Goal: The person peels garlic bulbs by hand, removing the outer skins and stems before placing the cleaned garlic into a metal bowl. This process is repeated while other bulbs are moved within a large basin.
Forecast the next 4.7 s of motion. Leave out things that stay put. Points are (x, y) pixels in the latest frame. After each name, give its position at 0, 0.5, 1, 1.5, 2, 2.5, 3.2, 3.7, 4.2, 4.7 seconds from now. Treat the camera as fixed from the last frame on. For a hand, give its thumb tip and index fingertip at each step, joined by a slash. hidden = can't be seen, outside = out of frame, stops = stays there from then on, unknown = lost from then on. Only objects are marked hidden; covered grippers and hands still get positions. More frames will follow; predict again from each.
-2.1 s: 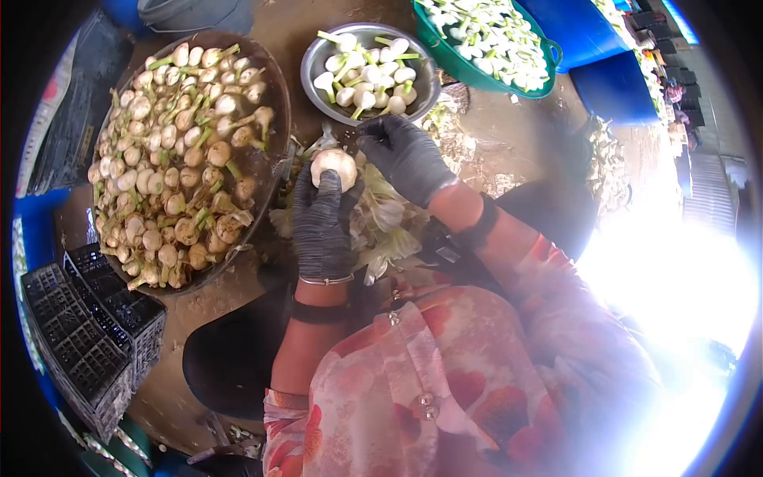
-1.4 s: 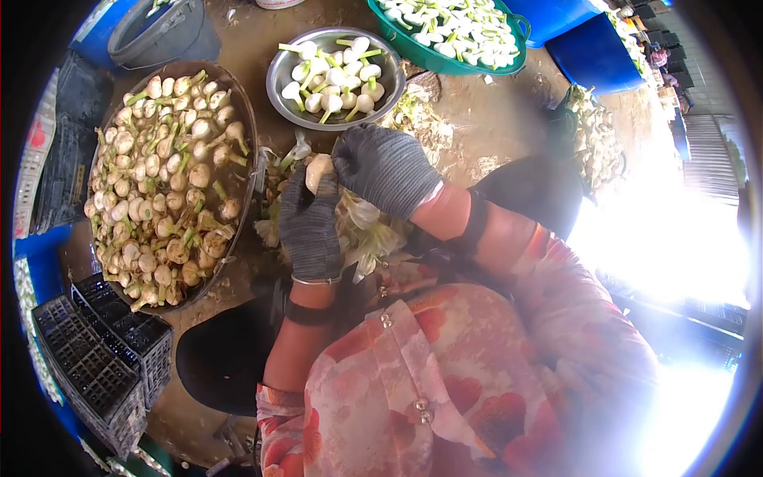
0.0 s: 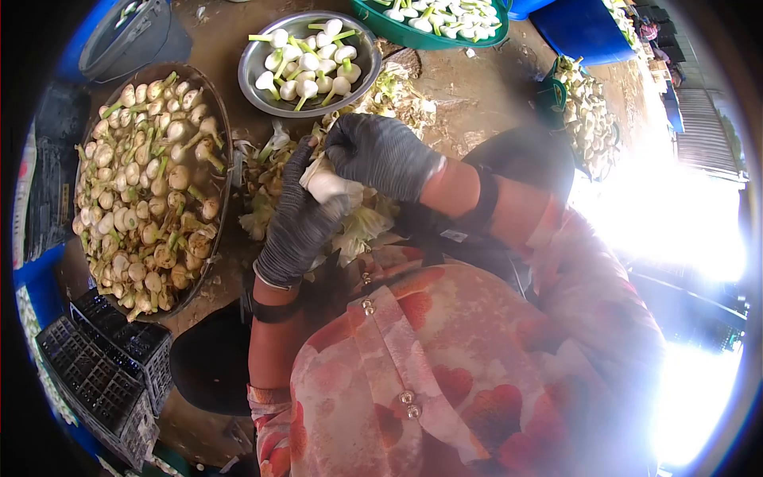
garlic bulb with green stem: (324, 181) (289, 173) (304, 174) (287, 170) outside hidden hidden hidden hidden hidden
garlic bulb with green stem: (209, 125) (209, 125) (209, 125) (209, 125) (209, 125) (236, 141) (281, 168) (286, 159) (286, 174) (301, 180)
left hand: (347, 194)/(317, 140) (308, 184)/(266, 141) (327, 187)/(283, 133) (284, 174)/(284, 160) (319, 184)/(293, 157) (264, 184)/(261, 177) (240, 182)/(265, 167) (302, 164)/(289, 140) (271, 168)/(292, 145) (319, 183)/(316, 150)
right hand: (334, 155)/(340, 149) (339, 155)/(330, 128) (323, 154)/(327, 152) (380, 225)/(373, 209) (366, 16)/(376, 8) (198, 171)/(197, 152) (289, 163)/(265, 149) (314, 149)/(317, 143) (359, 114)/(362, 105) (318, 165)/(324, 161)

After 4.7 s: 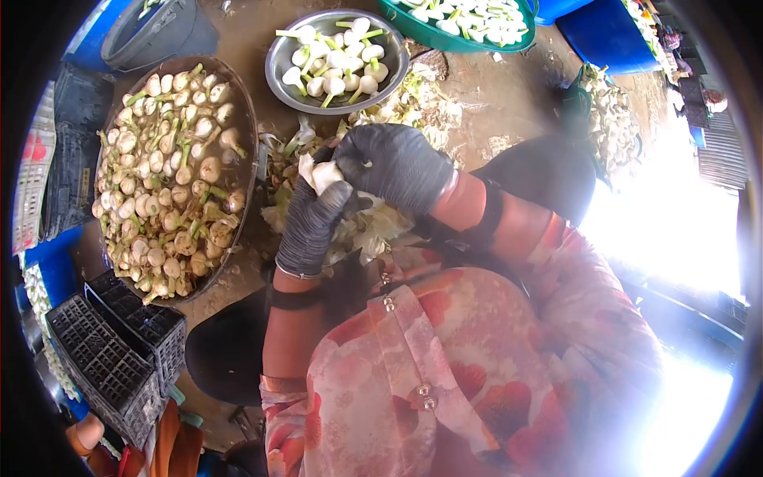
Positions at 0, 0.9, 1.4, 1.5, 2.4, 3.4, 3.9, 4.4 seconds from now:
garlic bulb with green stem: (325, 176) (315, 179) (347, 179) (357, 170) hidden hidden hidden hidden
garlic bulb with green stem: (229, 138) (229, 138) (229, 138) (229, 138) (216, 156) (316, 153) (313, 164) (339, 173)
left hand: (345, 183)/(343, 150) (296, 173)/(327, 159) (368, 198)/(371, 177) (371, 202)/(371, 178) (220, 189)/(233, 171) (321, 159)/(308, 140) (330, 164)/(325, 139) (358, 186)/(331, 142)
right hand: (345, 165)/(351, 161) (363, 195)/(354, 183) (353, 153)/(348, 142) (364, 136)/(346, 123) (238, 152)/(238, 140) (343, 141)/(347, 136) (340, 149)/(328, 127) (350, 152)/(356, 144)

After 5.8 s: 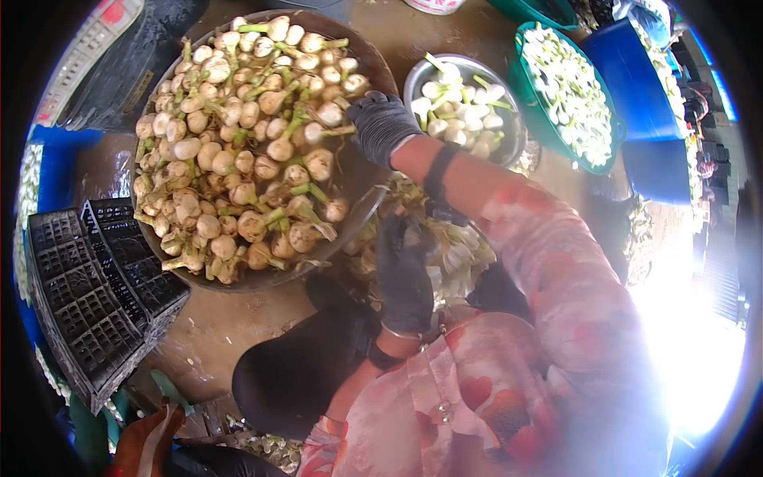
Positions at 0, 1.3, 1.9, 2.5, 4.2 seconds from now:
left hand: (412, 229)/(404, 209) (194, 194)/(167, 199) (294, 158)/(264, 149) (331, 221)/(311, 200) (466, 258)/(474, 230)
right hand: (360, 128)/(360, 114) (360, 185)/(357, 154) (358, 125)/(363, 113) (342, 143)/(346, 137) (521, 218)/(518, 215)

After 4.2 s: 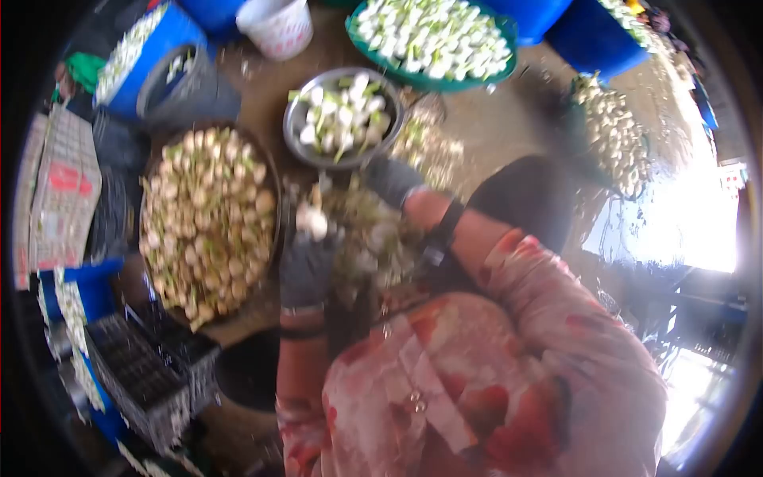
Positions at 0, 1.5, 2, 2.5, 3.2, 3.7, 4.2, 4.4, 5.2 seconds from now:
garlic bulb with green stem: (311, 221) (359, 238) (364, 243) (369, 247) (369, 243) (345, 223) (326, 223) (321, 224) (317, 231)
left hand: (300, 234)/(302, 211) (362, 240)/(367, 219) (394, 247)/(385, 210) (379, 249)/(373, 231) (386, 250)/(364, 210) (354, 231)/(330, 205) (337, 233)/(318, 208) (335, 230)/(320, 207) (331, 228)/(319, 212)
right hand: (362, 176)/(369, 174) (372, 229)/(370, 220) (379, 233)/(374, 225) (386, 240)/(384, 232) (376, 233)/(375, 225) (360, 209)/(367, 205) (335, 211)/(344, 207) (332, 215)/(343, 210) (329, 227)/(328, 214)

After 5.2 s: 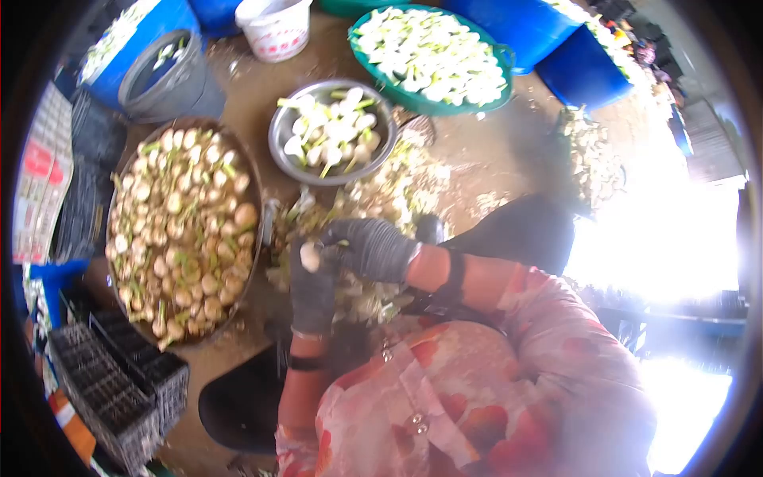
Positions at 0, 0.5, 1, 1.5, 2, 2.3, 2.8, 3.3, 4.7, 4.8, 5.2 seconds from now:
large garlic bulb with green stem: (246, 216) (246, 216) (235, 222) (268, 246) (313, 246) (314, 250) (335, 261) (330, 256) (333, 254) (336, 255) (346, 256)
left hand: (326, 252)/(313, 234) (311, 254)/(302, 240) (269, 258)/(264, 246) (269, 255)/(265, 234) (311, 259)/(302, 233) (321, 258)/(311, 231) (352, 268)/(327, 231) (354, 273)/(322, 225) (346, 264)/(327, 229) (349, 267)/(330, 231) (355, 273)/(332, 229)
right hand: (329, 252)/(326, 237) (334, 85)/(344, 63) (244, 226)/(233, 217) (281, 250)/(276, 224) (344, 215)/(346, 214) (364, 207)/(363, 195) (357, 241)/(359, 235) (354, 249)/(349, 233) (361, 254)/(356, 236) (361, 253)/(360, 237) (381, 217)/(378, 200)

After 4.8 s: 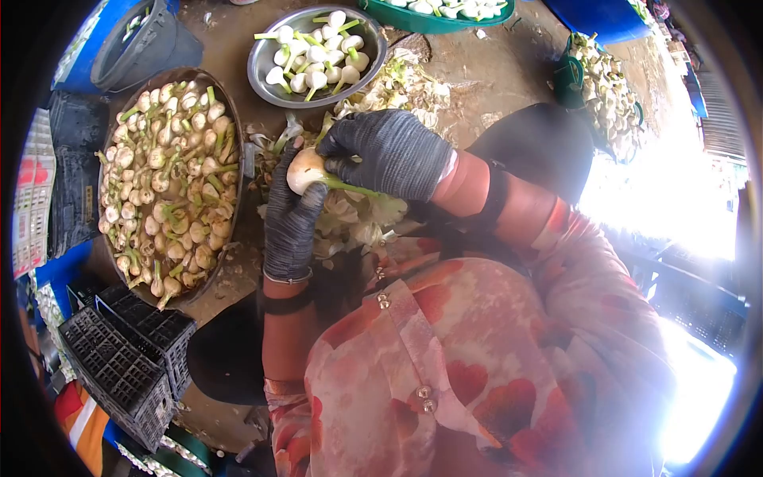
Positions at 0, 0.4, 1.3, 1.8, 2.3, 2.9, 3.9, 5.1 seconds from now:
large garlic bulb with green stem: (308, 171) (318, 170) (312, 195) outside (300, 19) hidden hidden hidden
left hand: (323, 183)/(300, 145) (328, 187)/(300, 141) (318, 172)/(294, 144) (278, 166)/(284, 156) (255, 181)/(261, 168) (240, 185)/(246, 174) (237, 193)/(239, 179) (276, 170)/(269, 149)
right hand: (334, 164)/(334, 147) (362, 126)/(359, 109) (343, 222)/(323, 188) (374, 22)/(373, 18) (312, 29)/(327, 19) (217, 149)/(214, 141) (212, 119)/(206, 115) (321, 111)/(324, 108)

